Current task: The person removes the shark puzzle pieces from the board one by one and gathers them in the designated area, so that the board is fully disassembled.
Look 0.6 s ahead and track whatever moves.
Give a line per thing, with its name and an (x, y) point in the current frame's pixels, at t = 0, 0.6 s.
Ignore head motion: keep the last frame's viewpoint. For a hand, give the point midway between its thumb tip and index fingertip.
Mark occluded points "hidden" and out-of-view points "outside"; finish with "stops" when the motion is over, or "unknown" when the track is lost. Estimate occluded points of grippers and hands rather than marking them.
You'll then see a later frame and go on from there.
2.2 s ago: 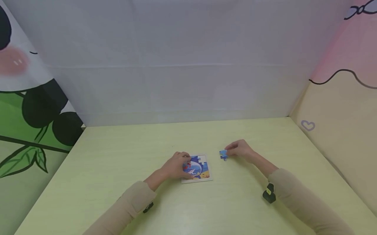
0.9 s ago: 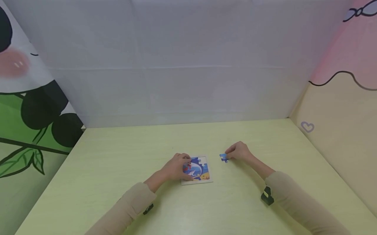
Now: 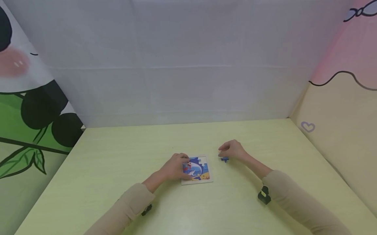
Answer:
right hand: (214, 153) (197, 157)

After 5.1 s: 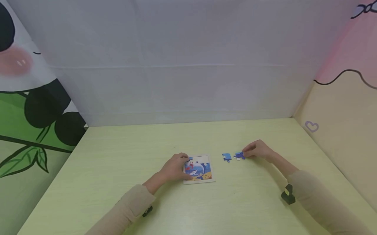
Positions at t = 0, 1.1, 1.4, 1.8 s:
right hand: (237, 153) (237, 153) (236, 152) (229, 149)

